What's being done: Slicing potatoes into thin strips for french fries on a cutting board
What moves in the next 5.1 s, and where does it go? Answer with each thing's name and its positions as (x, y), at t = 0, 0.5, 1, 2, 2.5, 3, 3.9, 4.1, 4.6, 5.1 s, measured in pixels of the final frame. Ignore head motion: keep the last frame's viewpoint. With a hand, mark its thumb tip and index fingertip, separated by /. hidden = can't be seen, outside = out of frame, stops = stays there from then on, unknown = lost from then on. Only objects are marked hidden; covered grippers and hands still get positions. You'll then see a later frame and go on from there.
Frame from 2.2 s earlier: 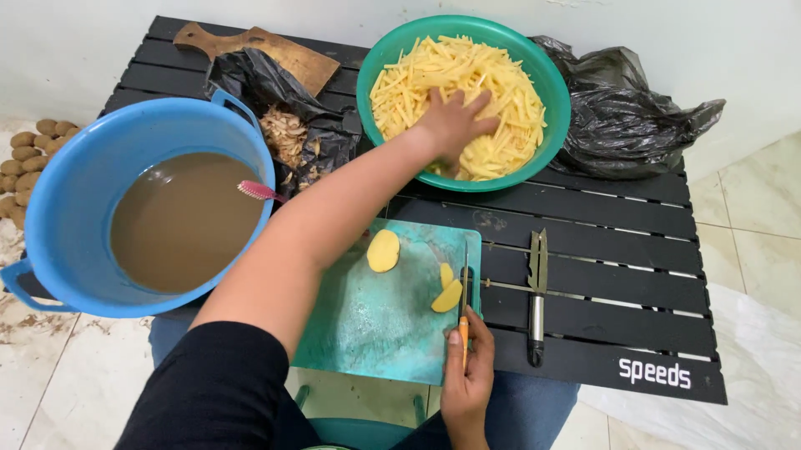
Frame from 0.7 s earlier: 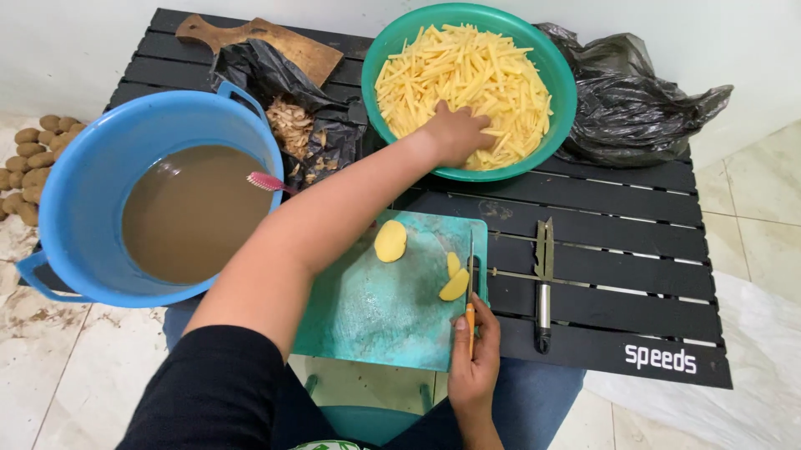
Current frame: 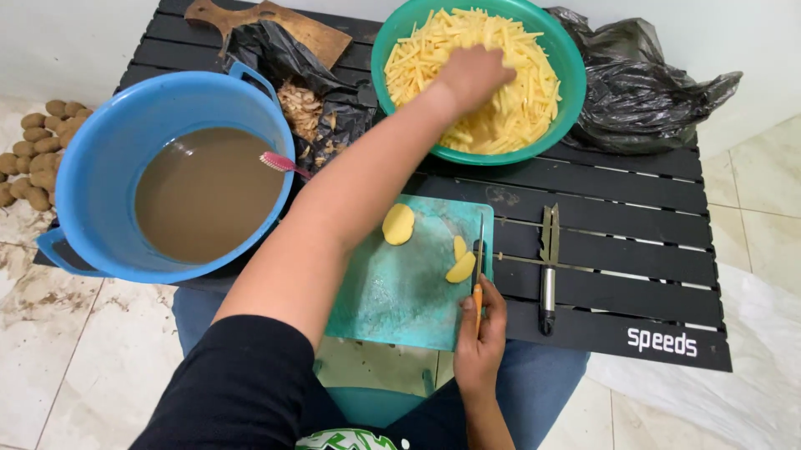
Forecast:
orange-handled knife: (479, 278) (482, 278) (479, 278) (497, 279) (492, 282) (449, 275) (392, 298) (387, 302) (374, 299) (384, 324)
half-moon potato slice: (462, 267) (462, 267) (462, 267) (453, 272) (412, 272) (362, 289) stops
left hand: (489, 93)/(506, 81) (501, 63)/(516, 41) (467, 95)/(466, 91) (467, 252)/(467, 228) (420, 272)/(425, 261) (376, 304)/(360, 264) (377, 303)/(363, 269) (374, 304)/(364, 271) (372, 300)/(364, 268) (372, 298)/(362, 266)
right hand: (466, 306)/(478, 280) (470, 306)/(481, 280) (465, 306)/(478, 279) (491, 303)/(505, 280) (484, 305)/(496, 281) (453, 300)/(458, 278) (400, 319)/(396, 293) (396, 322)/(394, 294) (384, 321)/(381, 297) (397, 361)/(395, 328)

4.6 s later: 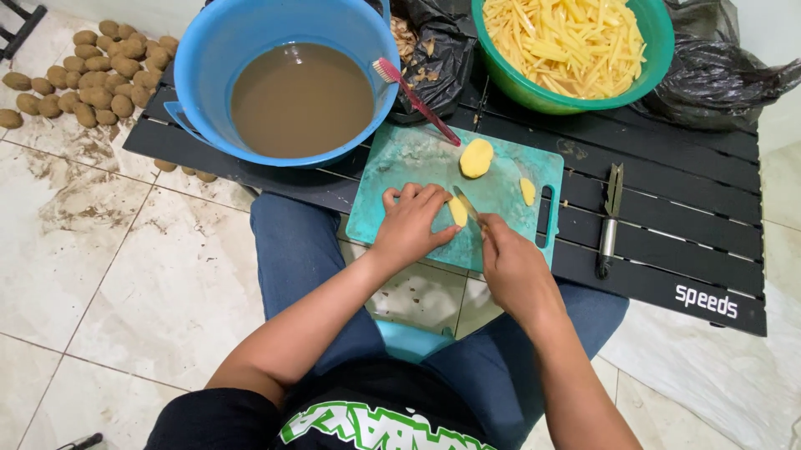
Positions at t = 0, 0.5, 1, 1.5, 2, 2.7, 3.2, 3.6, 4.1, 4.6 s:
orange-handled knife: (476, 217) (486, 239) (490, 227) (470, 212) (475, 215) (500, 230) (474, 212) (475, 220) (495, 254) (474, 215)
right hand: (488, 235)/(478, 219) (501, 269)/(491, 247) (502, 250)/(491, 230) (483, 235)/(473, 217) (487, 238)/(477, 226) (514, 253)/(503, 234) (485, 229)/(476, 215) (488, 246)/(476, 226) (510, 278)/(499, 260) (486, 238)/(478, 216)

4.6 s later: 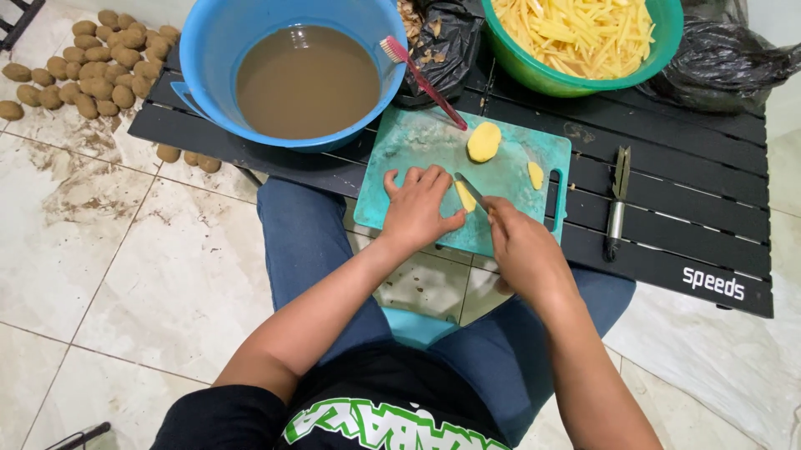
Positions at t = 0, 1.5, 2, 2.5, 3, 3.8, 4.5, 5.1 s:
orange-handled knife: (481, 201) (519, 249) (531, 238) (517, 243) (502, 243) (465, 243) (461, 245) (474, 246)
thin potato strip: hidden (460, 195) (458, 193) (458, 194) (441, 195) (436, 201) stops
left hand: (462, 212)/(447, 188) (457, 208)/(447, 189) (459, 202)/(442, 189) (462, 206)/(447, 188) (435, 200)/(434, 194) (441, 208)/(438, 205) stops
right hand: (494, 224)/(485, 203) (531, 272)/(519, 247) (542, 260)/(534, 235) (523, 264)/(516, 240) (509, 263)/(501, 242) (470, 268)/(467, 240) (464, 267)/(463, 240) (470, 275)/(469, 249)

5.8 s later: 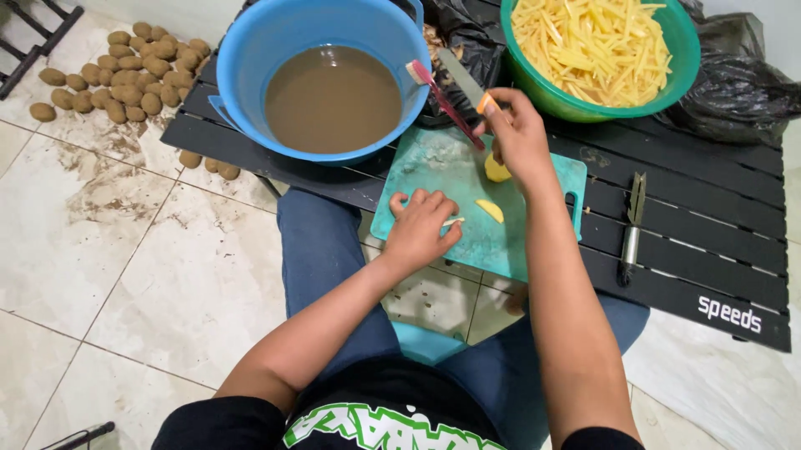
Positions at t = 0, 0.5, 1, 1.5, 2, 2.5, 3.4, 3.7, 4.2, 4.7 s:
orange-handled knife: (473, 91) (478, 99) (549, 172) (532, 231) (523, 244) (504, 253) (515, 262) (519, 265) (514, 270) (507, 273)
thin potato strip: (453, 221) (452, 222) (447, 219) (459, 220) (473, 221) (446, 219) (474, 227) stops
left hand: (457, 226)/(453, 215) (457, 225)/(451, 217) (459, 221)/(458, 208) (471, 217)/(466, 210) (462, 220)/(461, 215) (453, 203)/(460, 189) (474, 228)/(475, 216) (470, 236)/(467, 229) stops
right hand: (492, 110)/(489, 95) (495, 107)/(500, 103) (572, 198)/(575, 187) (549, 253)/(552, 245) (536, 263)/(538, 254) (515, 271)/(515, 262) (525, 278)/(524, 268) (526, 283)/(526, 269) (520, 286)/(519, 276) (513, 288)/(513, 277)

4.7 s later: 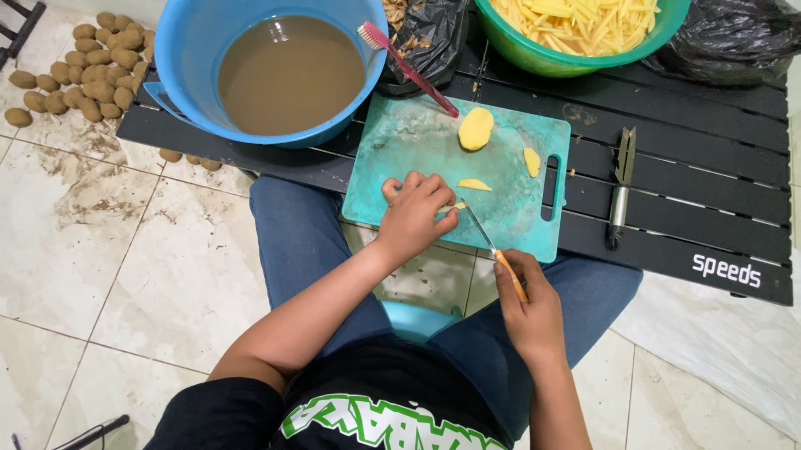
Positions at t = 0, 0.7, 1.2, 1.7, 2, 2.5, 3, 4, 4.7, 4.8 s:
orange-handled knife: (493, 250) (491, 251) (514, 204) (450, 50) (437, 50) (506, 84) (530, 204) (512, 239) (583, 248) (585, 247)
half-moon potato slice: (474, 184) (474, 184) (474, 184) (474, 184) (474, 184) (474, 184) (474, 184) (468, 198) (486, 197) (488, 198)
thin potato strip: (453, 207) (451, 206) (456, 207) (462, 209) (463, 208) (454, 211) (454, 211) (453, 204) (484, 202) hidden
thin potato strip: hidden hidden hidden hidden hidden hidden (431, 194) (450, 202) (480, 195) hidden
left hand: (456, 208)/(448, 206) (455, 210)/(446, 205) (456, 211)/(450, 206) (459, 213)/(456, 207) (458, 212)/(454, 204) (456, 218)/(452, 186) (428, 203)/(429, 196) (455, 215)/(458, 195) (470, 202)/(473, 189) (471, 199)/(475, 189)
right hand: (500, 266)/(501, 254) (486, 275)/(496, 265) (507, 239)/(515, 222) (471, 62)/(470, 56) (453, 60)/(454, 54) (530, 105)/(532, 93) (553, 217)/(554, 207) (533, 248)/(528, 239) (611, 265)/(607, 257) (613, 262)/(609, 255)

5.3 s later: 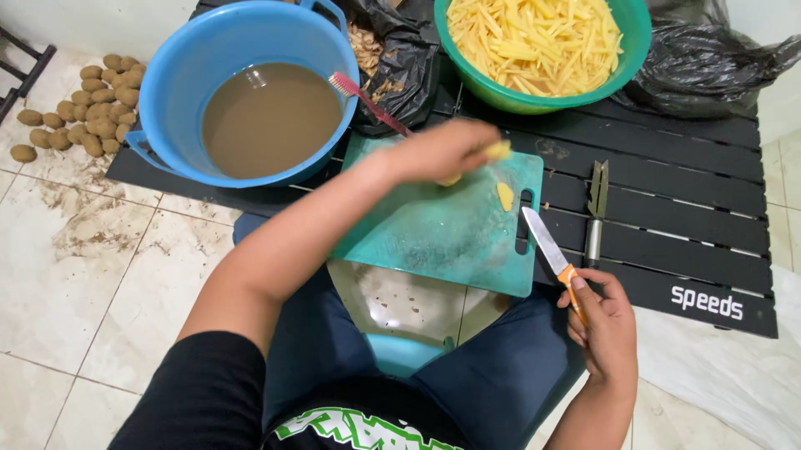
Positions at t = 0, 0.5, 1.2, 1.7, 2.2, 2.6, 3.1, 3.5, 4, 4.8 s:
orange-handled knife: (558, 264) (574, 265) (580, 265) (588, 264) (523, 249) (459, 240) (443, 229) (432, 218) (432, 228) (439, 224)
small potato slice: (504, 195) (504, 195) (504, 195) (505, 205) (446, 216) (418, 210) stops
left hand: (486, 159)/(488, 154) (526, 88)/(528, 79) (568, 62)/(573, 47) (500, 203)/(512, 193) (432, 218)/(442, 213) (405, 219)/(403, 208) (412, 215)/(409, 209) (415, 218)/(409, 206) (415, 216)/(409, 205) (412, 214)/(404, 210)
right hand: (581, 283)/(577, 274) (595, 284)/(588, 274) (601, 284)/(596, 274) (605, 284)/(604, 275) (534, 276)/(542, 262) (469, 263)/(473, 245) (454, 250)/(453, 230) (440, 234)/(438, 219) (443, 248)/(442, 225) (453, 244)/(448, 228)

